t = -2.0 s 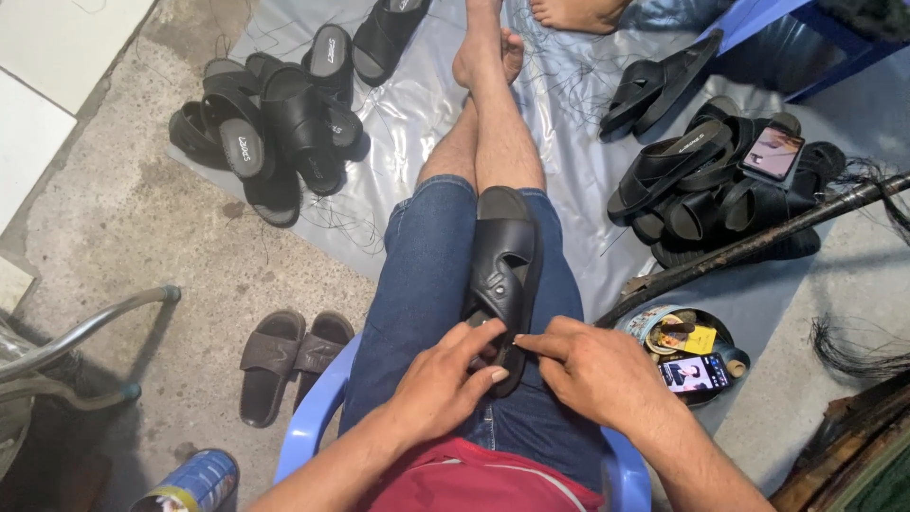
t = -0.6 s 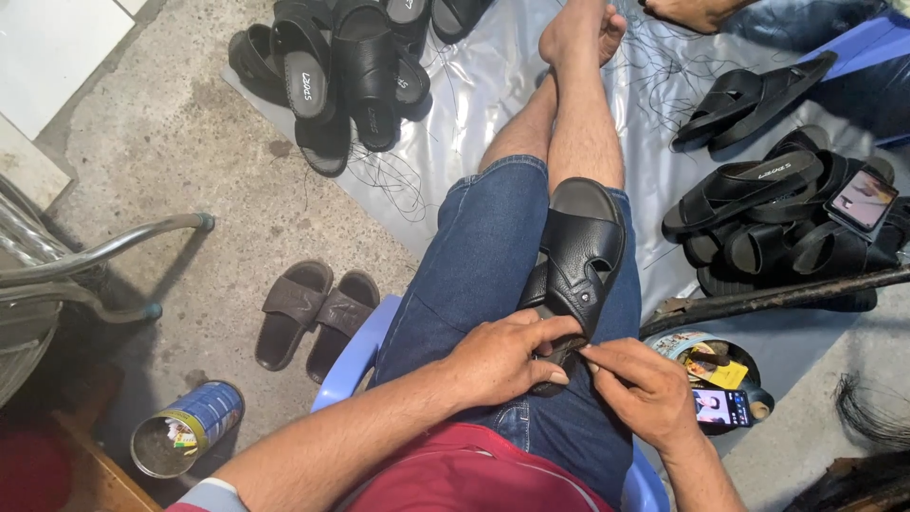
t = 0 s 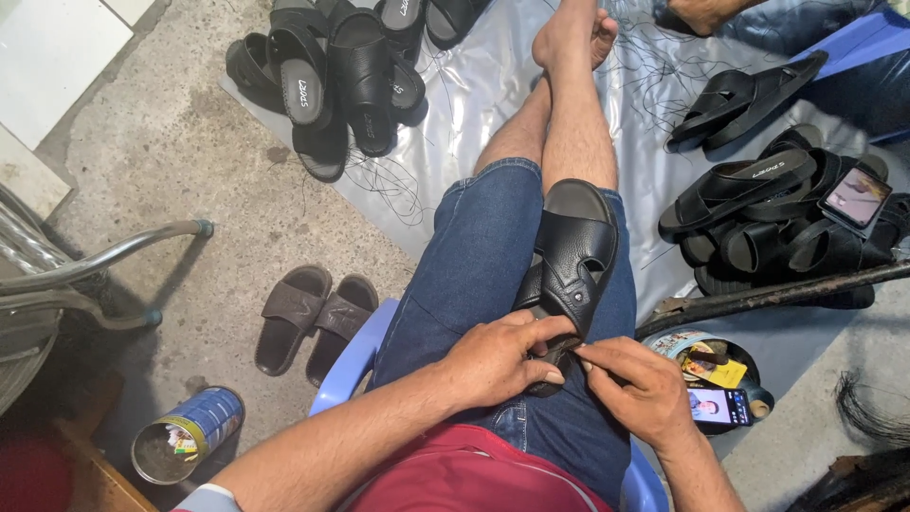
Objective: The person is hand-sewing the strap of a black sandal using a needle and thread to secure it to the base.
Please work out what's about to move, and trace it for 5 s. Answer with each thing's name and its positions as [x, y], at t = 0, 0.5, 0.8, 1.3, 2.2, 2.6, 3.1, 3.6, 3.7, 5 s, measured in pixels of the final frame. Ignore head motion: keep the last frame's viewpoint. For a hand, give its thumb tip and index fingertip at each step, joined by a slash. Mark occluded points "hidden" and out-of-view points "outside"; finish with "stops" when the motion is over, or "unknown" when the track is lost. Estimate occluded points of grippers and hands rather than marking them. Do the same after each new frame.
brass-handled sewing awl: hidden [569, 345] [565, 346] [561, 346] [599, 350] [600, 345] [605, 357] [591, 365] [624, 378] hidden
black sewing thread: hidden hidden hidden hidden hidden hidden hidden [561, 369] [576, 383] [601, 385]
left hand: [551, 379]/[571, 336] [521, 364]/[524, 346] [516, 368]/[516, 369] [534, 357]/[529, 330] [570, 372]/[580, 349] [586, 383]/[583, 332] [559, 350]/[567, 342] [545, 385]/[551, 375] [541, 384]/[547, 374] [521, 378]/[542, 371]
right hand: [595, 372]/[581, 353] [587, 367]/[576, 350] [587, 366]/[575, 353] [581, 366]/[569, 352] [641, 392]/[606, 355] [636, 385]/[602, 350] [589, 367]/[585, 334] [570, 376]/[572, 381] [601, 385]/[602, 386] [711, 407]/[708, 368]

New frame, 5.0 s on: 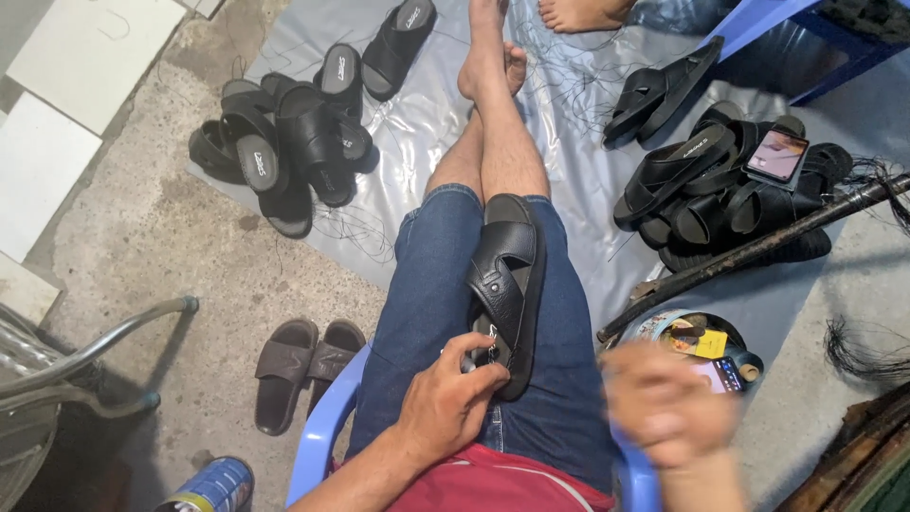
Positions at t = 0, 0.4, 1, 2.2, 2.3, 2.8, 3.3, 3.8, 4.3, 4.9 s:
brass-handled sewing awl: hidden [667, 352] [568, 340] [584, 310] [591, 307] [592, 309] [560, 328] [534, 321] [559, 336] [530, 345]
black sewing thread: [557, 381] [565, 357] [528, 348] hidden hidden [484, 312] hidden hidden hidden hidden
left hand: [483, 390]/[500, 379] [487, 396]/[495, 378] [434, 421]/[448, 438] [520, 386]/[524, 330] [502, 373]/[516, 343] [467, 353]/[476, 320] [488, 413]/[461, 334] [498, 416]/[489, 350] [359, 368]/[364, 401] [495, 362]/[493, 358]
right hand: [663, 381]/[650, 344] [644, 335]/[661, 290] [544, 344]/[547, 349] [545, 319]/[555, 271] [555, 319]/[559, 270] [558, 320]/[564, 273] [527, 332]/[525, 292] [508, 325]/[504, 286] [538, 338]/[528, 316] [551, 365]/[528, 340]

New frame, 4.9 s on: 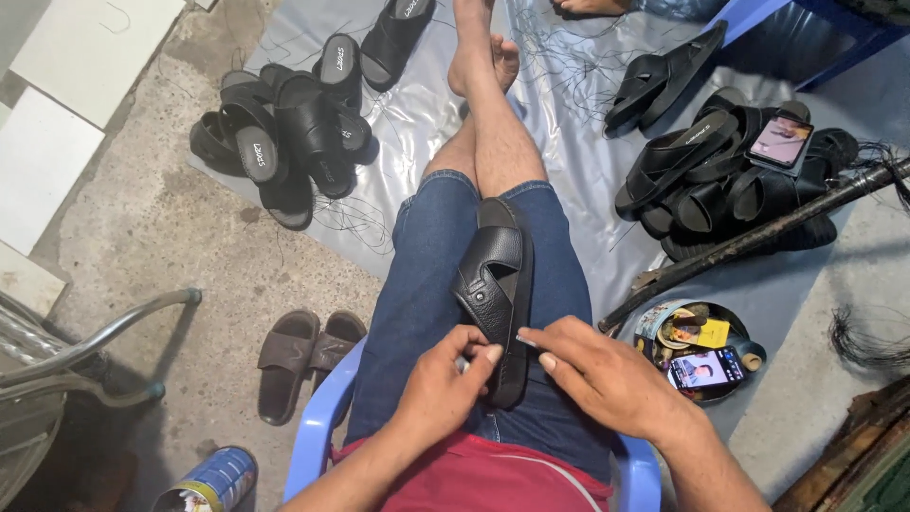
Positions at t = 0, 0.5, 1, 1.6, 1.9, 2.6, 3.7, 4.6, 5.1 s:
brass-handled sewing awl: [529, 341] [513, 349] [513, 350] hidden hidden [513, 347] [550, 345] [550, 367] [901, 353]
black sewing thread: hidden hidden hidden hidden hidden hidden hidden [521, 374] [591, 376]
left hand: [494, 358]/[492, 354] [495, 367]/[491, 351] [499, 379]/[491, 344] [502, 377]/[501, 337] [500, 373]/[499, 336] [477, 390]/[481, 398] [521, 371]/[528, 353] [504, 392]/[505, 378] [498, 396]/[504, 382]
right hand: [550, 362]/[526, 337] [555, 369]/[522, 351] [554, 368]/[522, 352] [547, 364]/[521, 348] [529, 357]/[520, 346] [536, 362]/[522, 349] [602, 380]/[555, 347] [537, 376]/[539, 371] outside

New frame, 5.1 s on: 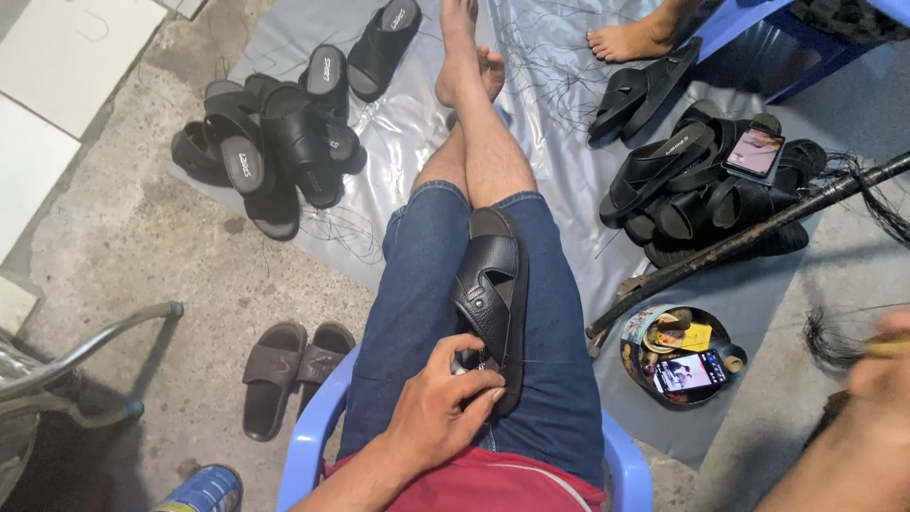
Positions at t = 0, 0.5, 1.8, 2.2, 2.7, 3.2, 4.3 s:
brass-handled sewing awl: [882, 348] [538, 358] [524, 349] [512, 347] [508, 347] [508, 349] [534, 360]
black sewing thread: [583, 377] [504, 360] [483, 357] hidden hidden hidden hidden
left hand: [492, 400]/[497, 386] [465, 390]/[470, 385] [449, 372]/[445, 331] [496, 373]/[480, 336] [494, 373]/[479, 332] [486, 380]/[486, 333] [511, 388]/[515, 344]
right hand: [900, 368]/[891, 329] [530, 360]/[524, 347] [554, 369]/[527, 344] [551, 362]/[519, 347] [550, 361]/[516, 348] [546, 368]/[516, 351] [557, 377]/[539, 361]

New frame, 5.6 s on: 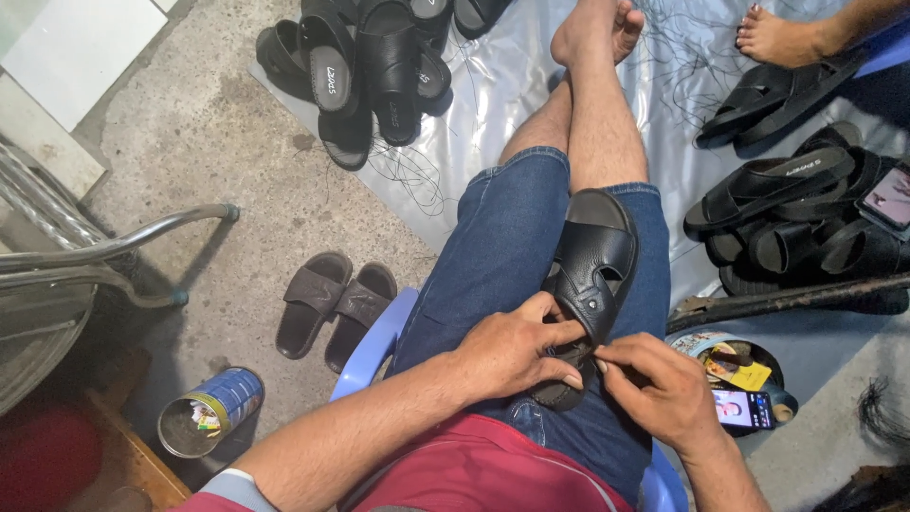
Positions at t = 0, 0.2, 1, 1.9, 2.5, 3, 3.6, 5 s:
black cross-strap sandal: [587, 296] [588, 298] [583, 298] [590, 291] [602, 294] [608, 298] [598, 293] [586, 287]
brass-handled sewing awl: [594, 356] [593, 354] [590, 349] [634, 347] [647, 380] [646, 376] [645, 373] [647, 367]
left hand: [573, 380]/[582, 338] [569, 380]/[574, 339] [541, 351]/[541, 327] [604, 375]/[616, 352] [579, 378]/[592, 366] [568, 378]/[583, 366] [568, 379]/[581, 362] [504, 342]/[498, 371]
right hand: [607, 370]/[601, 353] [611, 376]/[600, 356] [608, 373]/[597, 355] [670, 392]/[637, 352] [629, 367]/[632, 360] [716, 402]/[702, 373] [621, 366]/[624, 356] [619, 370]/[615, 347]

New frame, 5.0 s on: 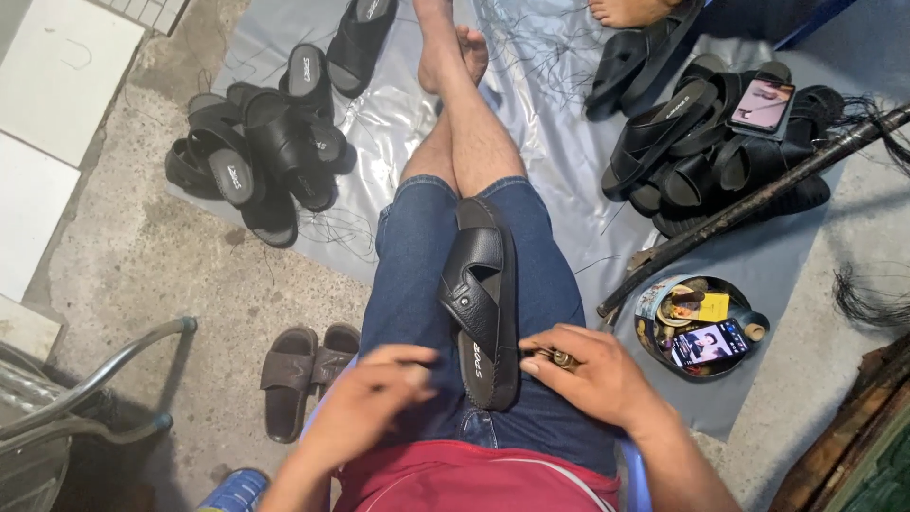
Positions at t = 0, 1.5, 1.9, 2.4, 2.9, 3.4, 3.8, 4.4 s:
brass-handled sewing awl: [556, 357] [500, 344] hidden hidden hidden [497, 344] [531, 328] [549, 343]
left hand: [417, 378]/[423, 408] [488, 374]/[484, 328] [486, 374]/[480, 327] [418, 406]/[424, 394] [475, 372]/[485, 367] [471, 369]/[468, 346] [503, 377]/[490, 324] [492, 357]/[494, 348]
right hand: [531, 369]/[525, 348] [536, 357]/[511, 346] [507, 352]/[508, 342] [520, 363]/[507, 349] [520, 361]/[505, 346] [520, 360]/[505, 344] [583, 363]/[537, 335] [529, 353]/[513, 330]

